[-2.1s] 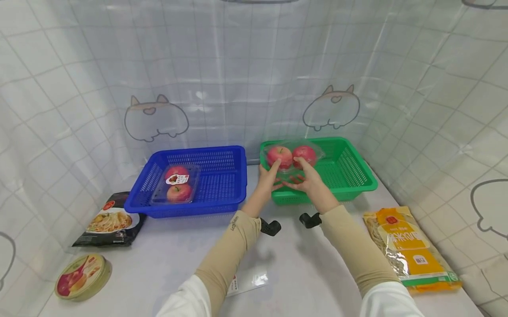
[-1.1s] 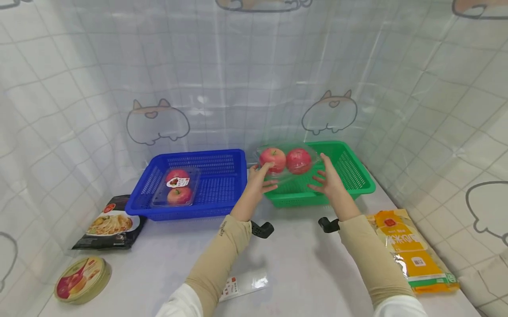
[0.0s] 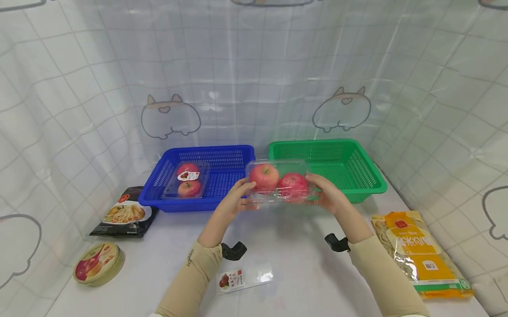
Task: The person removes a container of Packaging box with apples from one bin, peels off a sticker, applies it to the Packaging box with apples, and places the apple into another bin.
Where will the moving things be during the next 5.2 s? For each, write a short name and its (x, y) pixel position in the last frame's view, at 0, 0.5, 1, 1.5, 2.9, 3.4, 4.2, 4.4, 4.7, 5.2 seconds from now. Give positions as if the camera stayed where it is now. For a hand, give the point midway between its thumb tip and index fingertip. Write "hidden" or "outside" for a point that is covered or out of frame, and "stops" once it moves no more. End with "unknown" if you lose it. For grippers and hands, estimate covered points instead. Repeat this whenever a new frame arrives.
clear plastic box with two apples: (279, 183) (266, 208) (262, 229) stops
white and red fruit sticker: (231, 279) (231, 279) (231, 279) (231, 279) (231, 279) (240, 286) (244, 276) (245, 276) (243, 275) (236, 272)
glossy white sticker backing sheet: (245, 277) (245, 277) (245, 277) (245, 277) (245, 277) (249, 286) (260, 288) (261, 288) (260, 288) (260, 283)
left hand: (245, 182) (229, 210) (227, 230) (227, 231) (227, 280) (232, 291) (241, 286) (241, 286) (240, 285) (235, 280)
right hand: (300, 176) (289, 203) (283, 223) (280, 224) (246, 264) (238, 284) (243, 284) (242, 283) (243, 281) (246, 280)

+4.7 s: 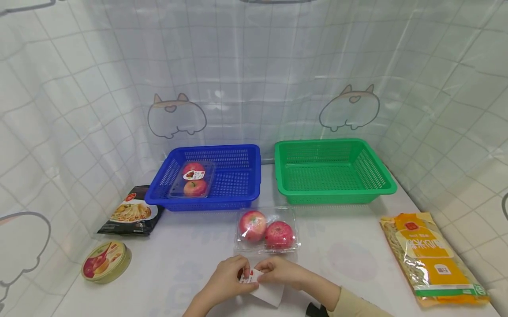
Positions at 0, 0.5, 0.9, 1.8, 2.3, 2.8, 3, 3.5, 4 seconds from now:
white and red fruit sticker: (248, 276) (241, 273) (242, 272) (259, 225) (261, 225) (264, 218) (264, 222) stops
left hand: (245, 286) (240, 281) (236, 276) (247, 227) (254, 220) (255, 204) (257, 206) (259, 211) (260, 214)
right hand: (248, 282) (251, 280) (257, 281) (264, 225) (258, 210) (261, 221) (262, 225) (265, 231) (265, 229)

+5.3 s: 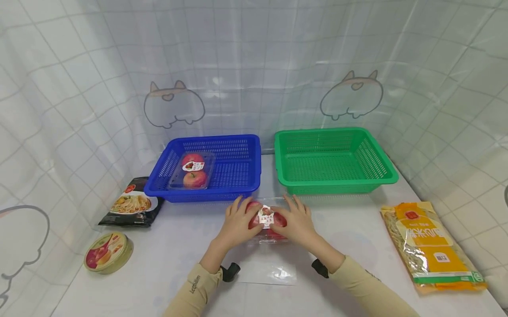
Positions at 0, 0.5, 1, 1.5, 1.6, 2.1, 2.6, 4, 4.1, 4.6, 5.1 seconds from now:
clear plastic box with two apples: (268, 223) (267, 221) (269, 224) (270, 222) (269, 221) (259, 206) (241, 174) (233, 165) (232, 167) (231, 171) hidden
white and red fruit sticker: (266, 217) (266, 216) (268, 220) (271, 217) (270, 214) (259, 197) (243, 167) (232, 160) (231, 162) (231, 169) hidden
left hand: (255, 217) (231, 212) (235, 218) (231, 222) (229, 222) (224, 210) (213, 189) (208, 171) (208, 173) (208, 180) unknown
right hand: (265, 216) (292, 213) (290, 215) (291, 206) (289, 202) (280, 175) (258, 167) (238, 164) (240, 164) (242, 173) unknown

